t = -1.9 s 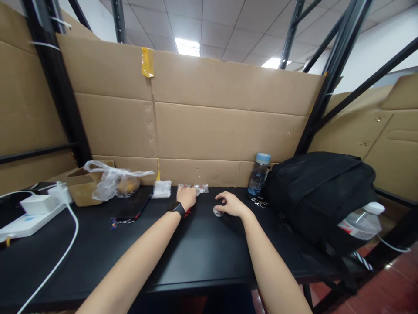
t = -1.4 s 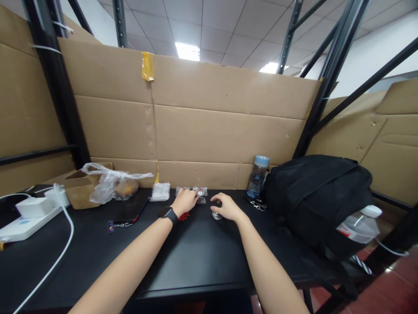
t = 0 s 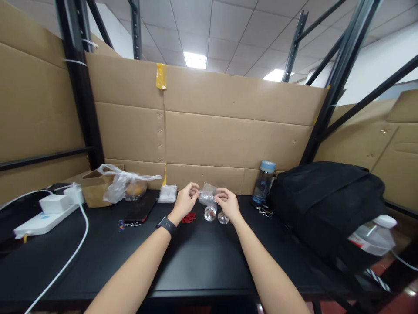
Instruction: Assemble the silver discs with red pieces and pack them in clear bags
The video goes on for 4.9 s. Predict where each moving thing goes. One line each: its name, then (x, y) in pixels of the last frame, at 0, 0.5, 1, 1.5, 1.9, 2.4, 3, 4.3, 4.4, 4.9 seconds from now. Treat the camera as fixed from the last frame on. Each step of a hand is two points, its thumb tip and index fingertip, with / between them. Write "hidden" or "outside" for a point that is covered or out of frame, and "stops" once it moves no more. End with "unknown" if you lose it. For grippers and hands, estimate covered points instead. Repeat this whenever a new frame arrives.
small clear plastic bag: (208, 194) (194, 185) (169, 189) hidden hidden hidden hidden hidden hidden hidden
silver disc: (210, 214) (210, 214) (209, 213) (209, 205) (208, 202) (209, 212) (207, 214) (222, 214) stops
left hand: (199, 192)/(199, 189) (191, 194)/(197, 193) (167, 201)/(171, 196) (198, 204)/(202, 201) (207, 202)/(206, 201) (189, 215)/(190, 213) (206, 214)/(207, 221) (188, 215)/(191, 213) (188, 216)/(190, 212) (196, 200)/(195, 196)
right hand: (214, 198)/(216, 191) (212, 199)/(213, 193) (209, 221)/(210, 212) (209, 213)/(210, 202) (208, 209)/(207, 196) (225, 221)/(222, 213) (219, 215)/(219, 209) (223, 221)/(221, 211) (223, 223)/(221, 212) (225, 225)/(221, 214)

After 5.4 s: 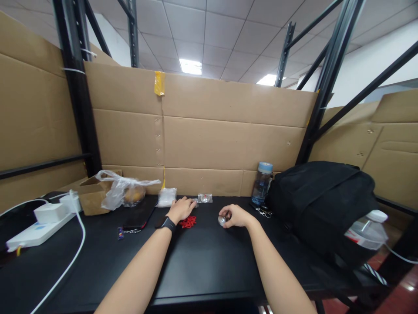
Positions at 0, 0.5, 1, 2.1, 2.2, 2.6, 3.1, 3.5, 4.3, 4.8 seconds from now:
small clear plastic bag: (192, 202) (192, 204) (208, 201) (212, 196) (211, 195) (210, 196) (211, 196) (178, 188) (170, 196) hidden
silver disc: (191, 202) (192, 204) (207, 202) (212, 218) (212, 218) (212, 218) (212, 218) (211, 218) (211, 216) (210, 211)
left hand: (194, 202)/(194, 203) (189, 206)/(190, 203) (203, 201)/(206, 202) (204, 211)/(204, 190) (206, 205)/(204, 188) (202, 197)/(200, 188) (210, 215)/(214, 204) (177, 191)/(182, 189) (173, 202)/(173, 197) (203, 210)/(205, 209)
right hand: (225, 228)/(220, 216) (225, 229)/(219, 214) (214, 209)/(212, 200) (220, 193)/(218, 196) (221, 191)/(218, 193) (214, 200)/(215, 194) (213, 202)/(215, 195) (210, 221)/(209, 207) (212, 223)/(210, 212) (211, 217)/(210, 204)

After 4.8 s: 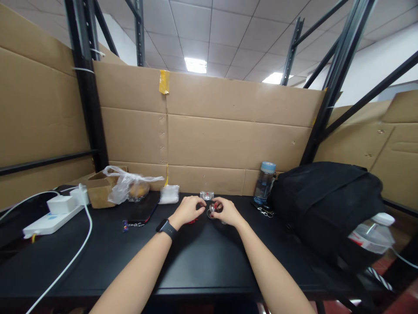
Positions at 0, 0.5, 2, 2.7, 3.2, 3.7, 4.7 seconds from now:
silver disc: (212, 208) (210, 205) (209, 215) (211, 203) (213, 206) (224, 216) hidden
left hand: (204, 208)/(207, 207) (209, 206)/(211, 207) (207, 214)/(206, 219) (207, 201)/(211, 201) (212, 210)/(212, 210) (188, 215)/(193, 215) (192, 209)/(197, 211)
right hand: (212, 215)/(212, 202) (209, 211)/(210, 200) (222, 216)/(221, 210) (208, 211)/(209, 199) (210, 215)/(211, 202) (224, 222)/(223, 212) (207, 202)/(205, 196)

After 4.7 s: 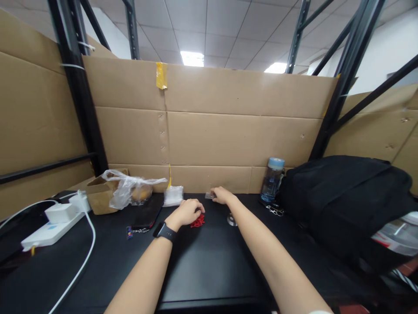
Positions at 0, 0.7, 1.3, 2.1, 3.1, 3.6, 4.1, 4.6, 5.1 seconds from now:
small clear plastic bag: (210, 194) (220, 207) (221, 202) (222, 205) (224, 200) (225, 193) (219, 197) (220, 199) (219, 194)
silver disc: (212, 194) (221, 208) (222, 200) (223, 201) (222, 205) stops
left hand: (199, 211)/(204, 213) (215, 218)/(218, 216) (218, 221)/(218, 216) (218, 221)/(218, 215) (220, 222)/(220, 214) (211, 204)/(219, 191) (215, 204)/(217, 208) (212, 205)/(215, 209) (216, 206)/(220, 206)
right hand: (214, 202)/(210, 196) (221, 200)/(220, 201) (226, 197)/(223, 195) (227, 193)/(225, 191) (233, 188)/(229, 188) (230, 186)/(229, 184) (221, 202)/(222, 186) (223, 200)/(224, 187) (222, 198)/(224, 185)

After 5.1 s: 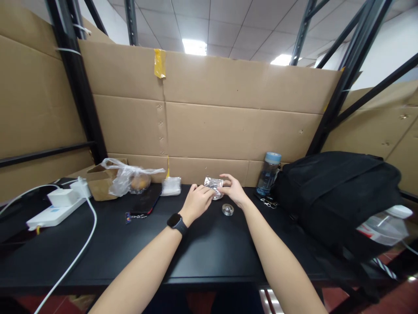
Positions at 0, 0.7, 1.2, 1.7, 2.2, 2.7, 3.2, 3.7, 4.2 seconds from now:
small clear plastic bag: (214, 185) (171, 184) (171, 184) hidden hidden hidden hidden hidden hidden
silver disc: (217, 195) (217, 195) (215, 196) (214, 195) (208, 188) (213, 191) (218, 196) (218, 195) (210, 196)
small red piece: hidden (213, 196) (211, 194) (208, 191) (205, 189) (196, 197) hidden hidden hidden
left hand: (210, 196)/(214, 196) (172, 194)/(175, 195) (178, 194)/(175, 191) (193, 192)/(194, 193) (207, 190)/(207, 190) (193, 197)/(194, 198) (193, 201)/(192, 204) (195, 197)/(195, 200) (206, 196)/(208, 195)
right hand: (217, 189)/(220, 177) (218, 190)/(218, 185) (216, 201)/(212, 192) (213, 199)/(210, 192) (208, 190)/(209, 182) (211, 199)/(210, 188) (227, 214)/(220, 203) (225, 200)/(219, 197) (213, 195)/(212, 195)

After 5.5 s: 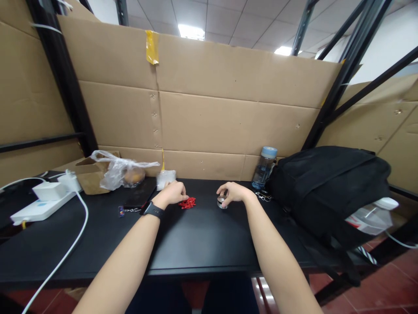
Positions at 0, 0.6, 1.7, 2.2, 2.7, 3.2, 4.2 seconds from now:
left hand: (187, 197)/(183, 199) (189, 193)/(189, 195) (191, 195)/(192, 195) (190, 194)/(191, 195) (191, 198)/(191, 192) (181, 208)/(194, 194) (189, 213)/(186, 191)
right hand: (224, 209)/(217, 196) (225, 211)/(218, 201) (226, 206)/(218, 199) (226, 208)/(218, 198) (224, 209)/(217, 200) (223, 207)/(217, 202) (221, 211)/(227, 191)

